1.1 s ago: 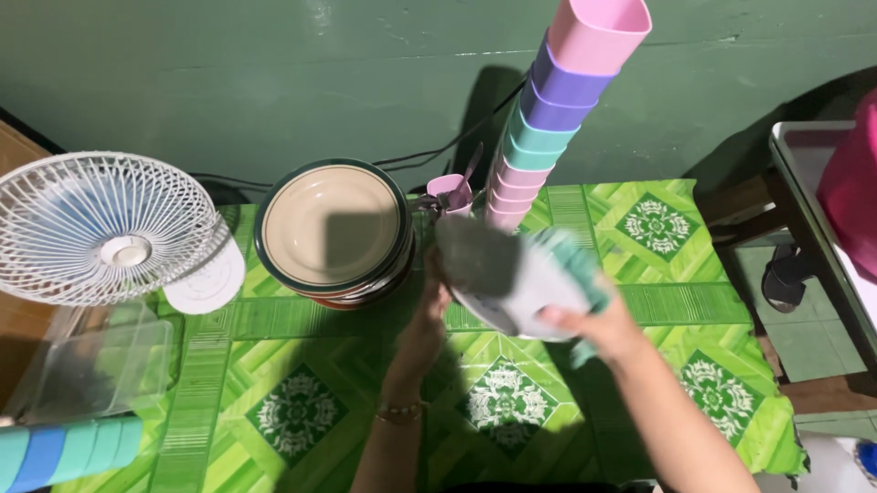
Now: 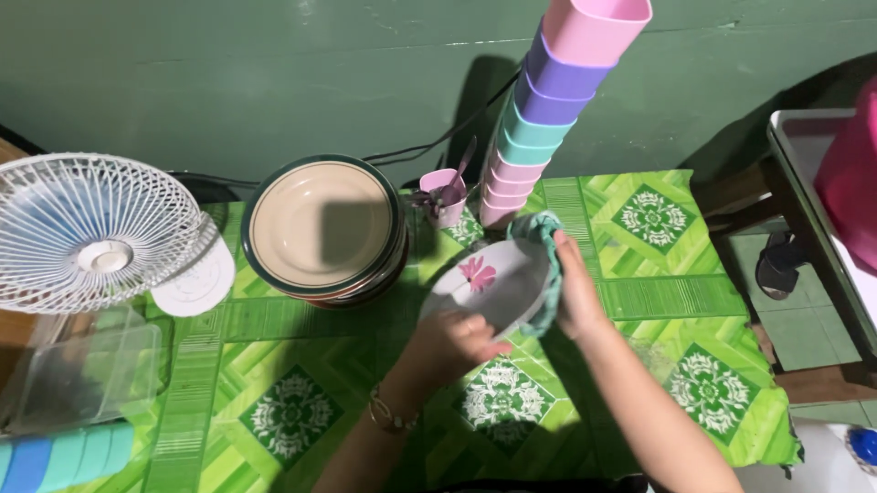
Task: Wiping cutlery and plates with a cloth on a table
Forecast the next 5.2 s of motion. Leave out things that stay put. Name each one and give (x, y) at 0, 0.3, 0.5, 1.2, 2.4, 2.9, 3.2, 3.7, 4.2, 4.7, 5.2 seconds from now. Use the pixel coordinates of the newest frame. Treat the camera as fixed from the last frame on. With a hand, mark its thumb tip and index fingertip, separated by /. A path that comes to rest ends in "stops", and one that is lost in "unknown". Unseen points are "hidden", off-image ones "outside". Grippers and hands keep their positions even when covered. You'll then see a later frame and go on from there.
white plate with pink flowers: (486, 290) (479, 309) (479, 311) (471, 311) (461, 327) stops
teal cloth: (544, 267) (536, 279) (537, 283) (510, 273) (496, 269) (402, 263) (416, 268) (441, 243) (515, 250) (491, 288) (483, 330)
beige plate with green rim: (322, 225) (322, 225) (322, 225) (322, 225) (314, 221) (315, 224) (309, 231) (341, 272) (494, 307) (508, 305) (487, 302)
left hand: (504, 348)/(483, 344) (499, 372)/(481, 353) (493, 371)/(482, 350) (494, 376)/(475, 346) (278, 256)/(230, 251) (279, 262)/(240, 247) (266, 271)/(230, 254) (283, 307)/(249, 278) (424, 327)/(414, 282) (440, 314)/(440, 285) (417, 312)/(420, 293)
right hand: (552, 240)/(547, 241) (524, 291)/(538, 256) (521, 294)/(536, 260) (516, 306)/(512, 272) (493, 294)/(486, 266) (386, 249)/(401, 220) (395, 258)/(406, 228) (428, 277)/(442, 202) (497, 312)/(484, 278) (480, 322)/(465, 278) (502, 399)/(471, 339)

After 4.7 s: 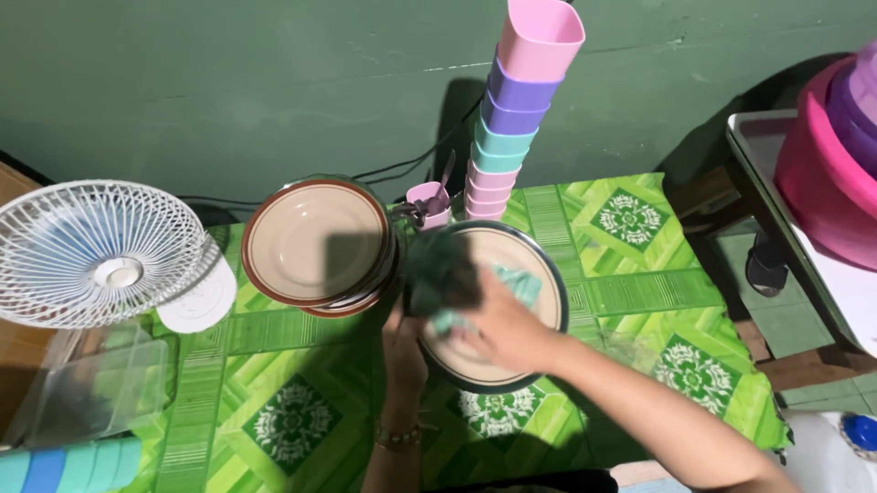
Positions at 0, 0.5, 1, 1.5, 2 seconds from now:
teal cloth: (459, 285) (457, 325) (574, 266) (533, 240) (492, 215)
beige plate with green rim: (486, 305) (467, 304) (496, 273) (462, 285) (468, 288)
left hand: (421, 316)/(420, 289) (400, 315)/(402, 298) (423, 278)/(405, 248) (398, 286)/(416, 295) (420, 309)/(428, 349)
right hand: (450, 316)/(435, 277) (478, 390)/(445, 334) (521, 277)/(527, 226) (511, 243)/(524, 223) (484, 237)/(487, 207)

